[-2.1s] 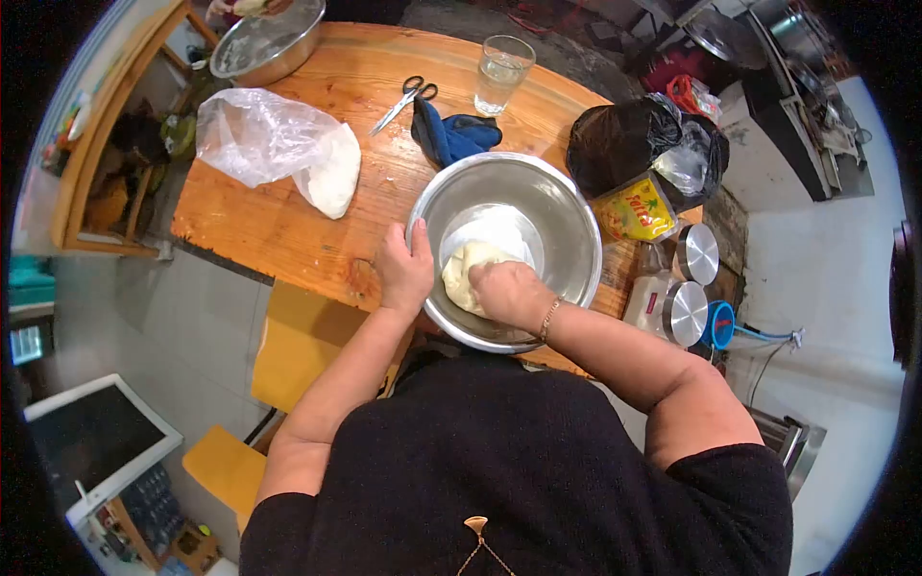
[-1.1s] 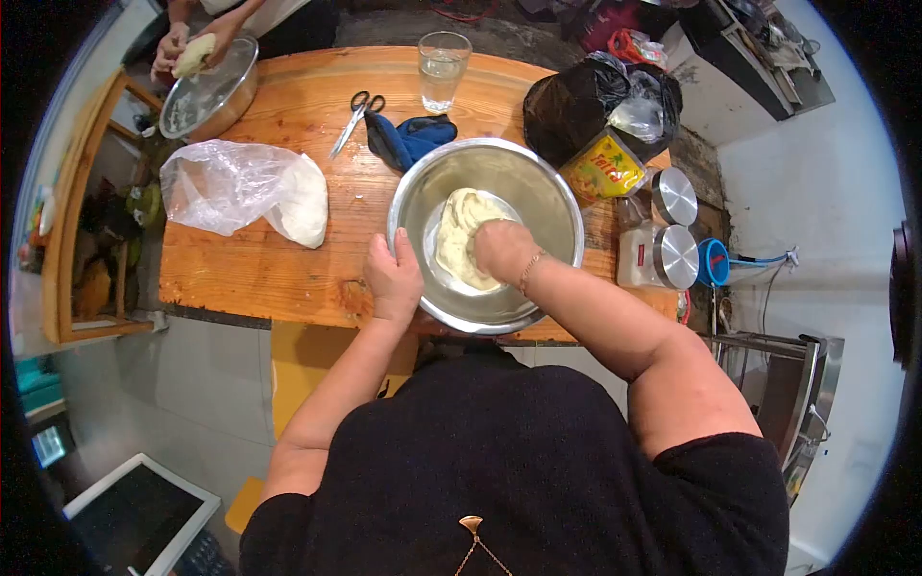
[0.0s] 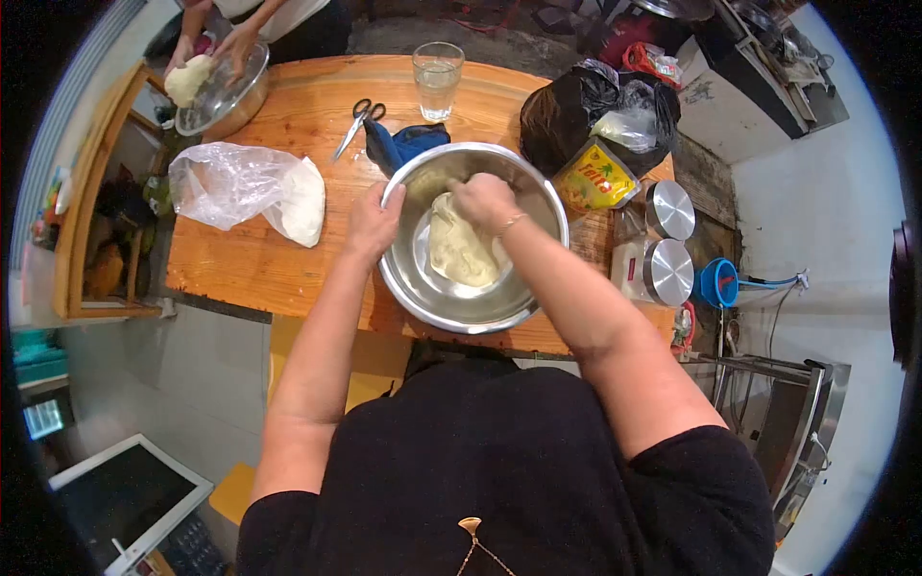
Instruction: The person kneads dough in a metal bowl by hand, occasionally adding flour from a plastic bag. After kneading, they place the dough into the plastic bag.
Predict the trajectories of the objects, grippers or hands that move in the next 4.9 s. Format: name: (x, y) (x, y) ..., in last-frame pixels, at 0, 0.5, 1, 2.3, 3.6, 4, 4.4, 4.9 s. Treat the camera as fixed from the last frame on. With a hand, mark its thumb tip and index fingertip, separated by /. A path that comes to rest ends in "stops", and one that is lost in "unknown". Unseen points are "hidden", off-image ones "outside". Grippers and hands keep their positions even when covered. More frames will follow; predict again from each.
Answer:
large steel mixing bowl: (473, 238) (476, 239) (485, 239) (492, 241) (502, 247) stops
lump of pale dough: (462, 242) (478, 277) (470, 260) (480, 264) (544, 189) (475, 255) (468, 275) (478, 272)
left hand: (404, 184)/(398, 193) (399, 196)/(392, 202) (410, 196)/(402, 201) (409, 230)/(398, 224) (413, 231)/(409, 222) stops
right hand: (450, 179)/(473, 196) (492, 299)/(494, 292) (479, 260)/(478, 256) (449, 228)/(472, 206) (555, 235)/(564, 183) (484, 187)/(499, 197) (456, 269)/(455, 244) (486, 269)/(487, 260)

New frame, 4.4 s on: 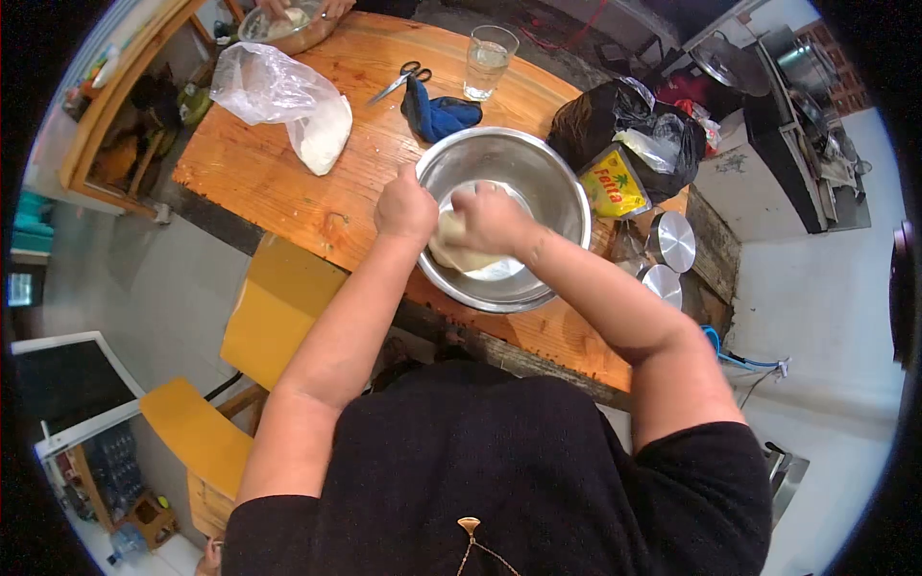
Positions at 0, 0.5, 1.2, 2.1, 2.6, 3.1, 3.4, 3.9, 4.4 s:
lump of pale dough: (461, 240) (471, 246) (479, 222) (507, 249) (469, 244) (486, 243) (476, 251) (509, 256) (481, 222)
left hand: (421, 183)/(415, 174) (424, 185)/(417, 177) (424, 187)/(415, 176) (428, 186)/(423, 176) (428, 186)/(419, 179) (433, 188)/(424, 180) (428, 191)/(423, 180) (431, 192)/(424, 185) (428, 201)/(420, 193)
right hand: (451, 227)/(458, 206) (480, 243)/(484, 235) (505, 205)/(509, 217) (534, 250)/(540, 249) (469, 248)/(468, 246) (506, 202)/(508, 222) (437, 227)/(442, 219) (529, 263)/(527, 260) (495, 198)/(491, 197)

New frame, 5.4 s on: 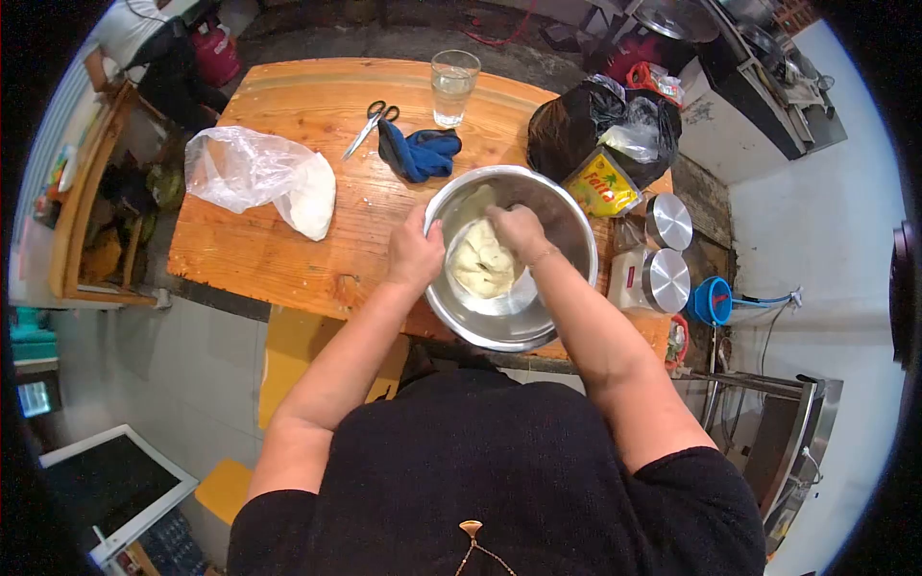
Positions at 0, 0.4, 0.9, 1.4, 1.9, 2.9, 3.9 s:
lump of pale dough: (483, 259) (471, 297) (479, 257) (502, 272) (544, 268) (493, 260) (478, 276)
left hand: (439, 216)/(435, 203) (432, 222)/(424, 214) (430, 231)/(429, 207) (434, 230)/(437, 204) (428, 244)/(423, 219) stops
right hand: (488, 210)/(500, 221) (486, 300)/(481, 275) (479, 241)/(490, 216) (502, 261)/(506, 246) (540, 252)/(541, 234) (457, 224)/(470, 221) (461, 262)/(466, 251)

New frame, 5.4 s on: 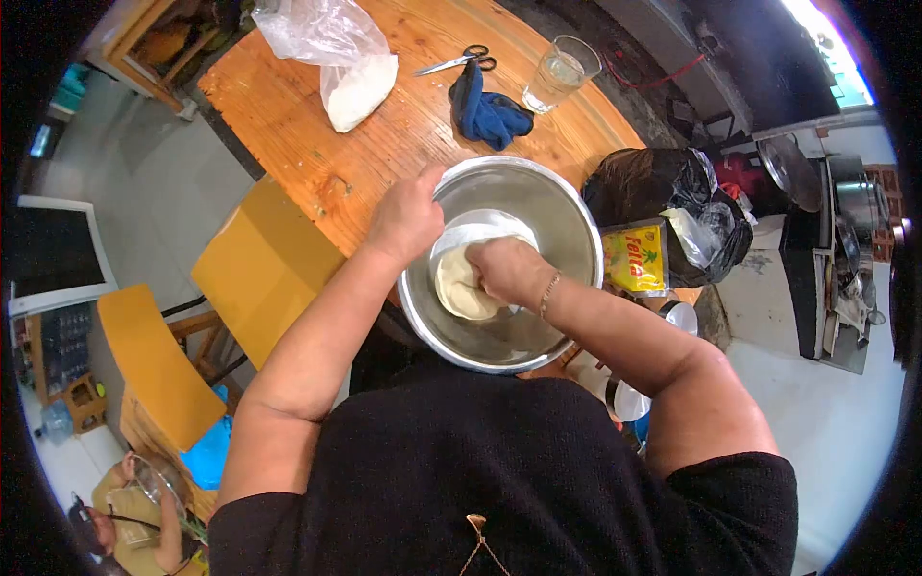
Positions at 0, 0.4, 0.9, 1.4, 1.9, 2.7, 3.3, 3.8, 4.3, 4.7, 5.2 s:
large steel mixing bowl: (500, 264) (501, 266) (502, 260) (501, 258) (503, 258) (496, 273) (497, 270) (500, 275) (498, 284) (497, 276) (495, 268)
lump of pale dough: (465, 281) (466, 261) (467, 258) (447, 272) (482, 233) (456, 282) (474, 263) (482, 253) (487, 275) (486, 307) (501, 270)
left hand: (433, 196)/(441, 178) (430, 196)/(437, 175) (429, 199)/(434, 179) (427, 196)/(434, 177) (431, 199)/(441, 175) (434, 205)/(448, 180) (434, 207)/(454, 178) (436, 206)/(453, 175) (439, 203)/(459, 183) (430, 206)/(446, 175) (419, 211)/(427, 179)
right hand: (487, 273)/(483, 269) (473, 240)/(472, 231) (491, 211)/(505, 225) (457, 284)/(461, 278) (509, 211)/(513, 218) (462, 269)/(467, 264) (479, 273)/(486, 275) (493, 241)/(497, 244) (484, 211)/(506, 224) (470, 303)/(472, 289) (472, 273)/(478, 248)

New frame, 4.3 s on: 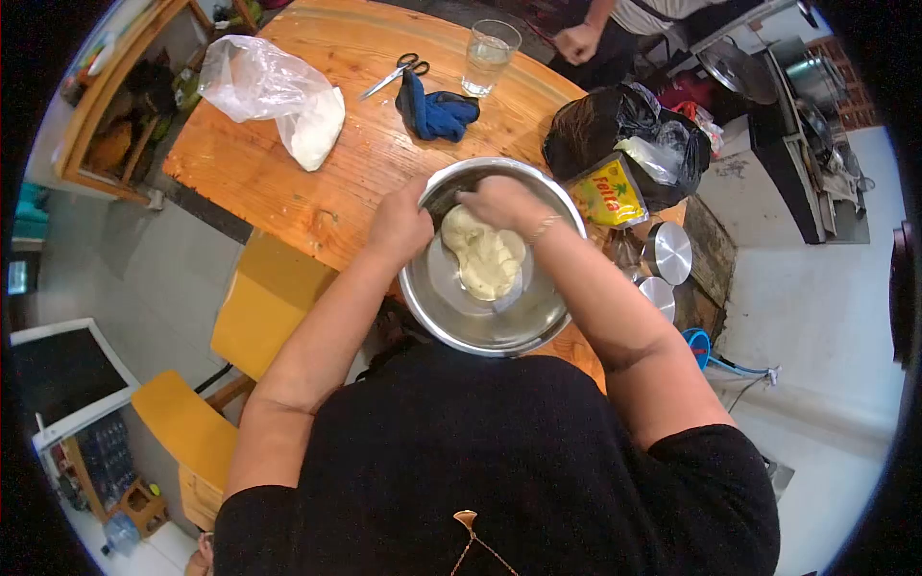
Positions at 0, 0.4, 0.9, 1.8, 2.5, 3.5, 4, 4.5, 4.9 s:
large steel mixing bowl: (493, 256) (489, 250) (485, 243) (476, 238) (477, 230) (459, 227) (456, 227) (461, 227) (464, 235)
lump of pale dough: (481, 253) (490, 280) (492, 243) (483, 264) (456, 224) (430, 228) (419, 246) (434, 225) (426, 264)
left hand: (419, 203)/(430, 180) (412, 208)/(417, 178) (403, 215)/(402, 186) (392, 197)/(396, 171) (398, 202)/(398, 176) (416, 143)/(407, 153) (406, 151)/(394, 169) (404, 155)/(391, 174) (409, 161)/(392, 183)
right hand: (460, 198)/(483, 203) (473, 280)/(472, 268) (467, 255)/(466, 232) (496, 284)/(492, 276) (437, 204)/(447, 200) (439, 166)/(443, 179) (423, 230)/(438, 224) (456, 172)/(465, 180) (440, 279)/(446, 279)

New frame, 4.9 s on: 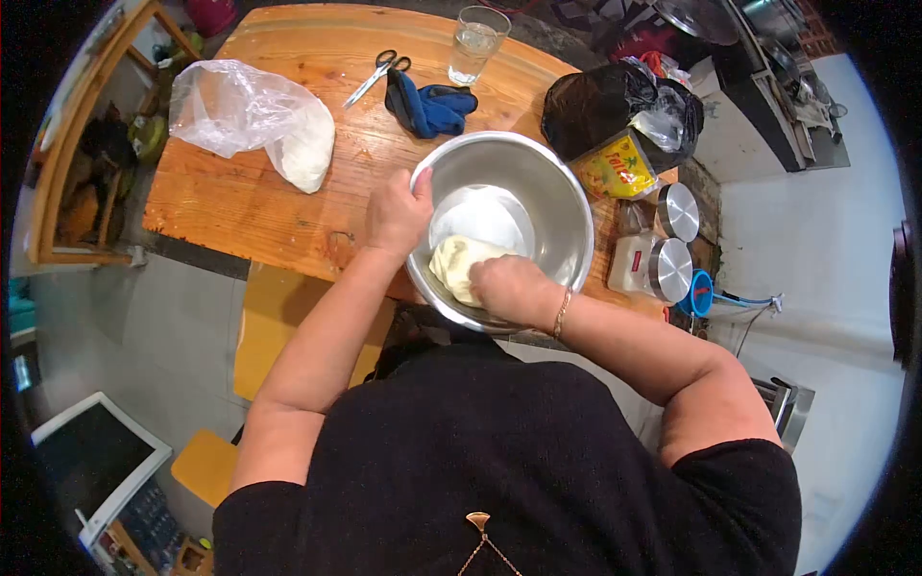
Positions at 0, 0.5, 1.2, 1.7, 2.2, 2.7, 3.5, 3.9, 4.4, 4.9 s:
lump of pale dough: (464, 268) (458, 240) (467, 241) (456, 246) (492, 266) (447, 231) (462, 230) (508, 263) (489, 232) (470, 235)
left hand: (426, 167)/(411, 191) (428, 171)/(414, 192) (399, 217)/(380, 225) (407, 167)/(395, 177) (407, 176)/(394, 194) (407, 178)/(398, 194) (411, 171)/(395, 193) (412, 175)/(396, 199) stops
right hand: (481, 279)/(484, 277) (476, 224)/(476, 223) (516, 207)/(499, 205) (413, 212)/(417, 216) (503, 274)/(495, 271) (456, 202)/(444, 193) (406, 206)/(409, 196) (528, 267)/(520, 261) (479, 248)/(477, 244) (447, 206)/(451, 208)

